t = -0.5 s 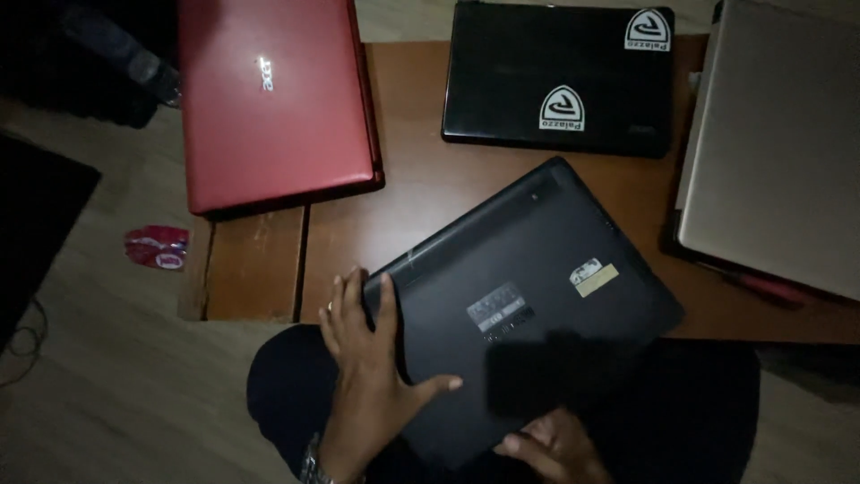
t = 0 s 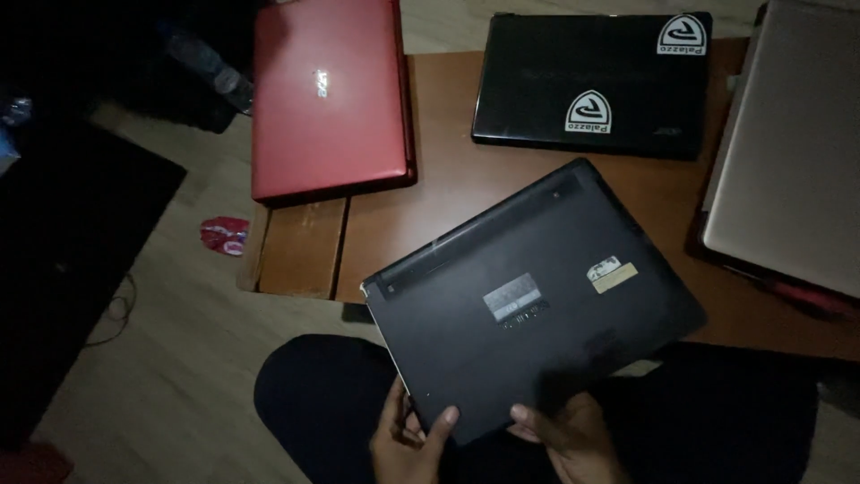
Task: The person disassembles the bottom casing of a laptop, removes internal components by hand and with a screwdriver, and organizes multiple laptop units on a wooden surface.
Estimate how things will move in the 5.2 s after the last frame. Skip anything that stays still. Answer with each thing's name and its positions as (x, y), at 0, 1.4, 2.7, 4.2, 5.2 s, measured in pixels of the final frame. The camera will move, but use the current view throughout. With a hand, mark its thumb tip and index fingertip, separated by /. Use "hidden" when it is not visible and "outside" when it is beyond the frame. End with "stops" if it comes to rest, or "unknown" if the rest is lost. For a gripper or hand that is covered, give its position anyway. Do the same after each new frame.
white ASUS laptop with black underside: (527, 298) (530, 293) (480, 330) (295, 189) (304, 128)
left hand: (455, 411)/(404, 373) (470, 430)/(433, 380) (394, 357)/(390, 340) (243, 255)/(249, 229) (303, 207)/(313, 158)
right hand: (516, 405)/(520, 365) (529, 387)/(553, 398) (585, 277)/(629, 232) (353, 73)/(377, 85) (299, 32)/(338, 12)

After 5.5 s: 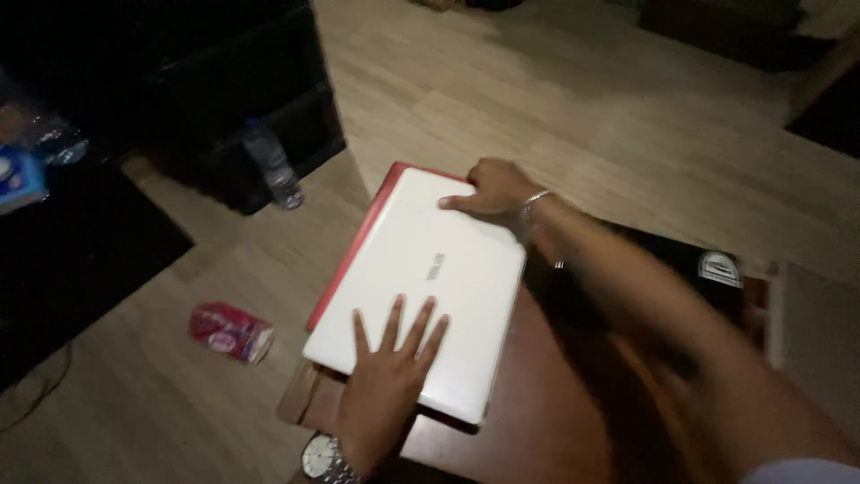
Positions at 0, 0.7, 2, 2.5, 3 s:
white ASUS laptop with black underside: (423, 289) (430, 285) (461, 320) hidden hidden
rose-gold laptop: (822, 336) (822, 336) (544, 285) (444, 275) (431, 273)
left hand: (404, 366)/(448, 316) (408, 361)/(447, 309) (575, 385)/(505, 384) (406, 323)/(375, 330) (400, 318)/(370, 304)
right hand: (437, 204)/(477, 197) outside/(806, 482) (625, 381)/(645, 364) (487, 344)/(528, 341) (696, 369)/(695, 351)

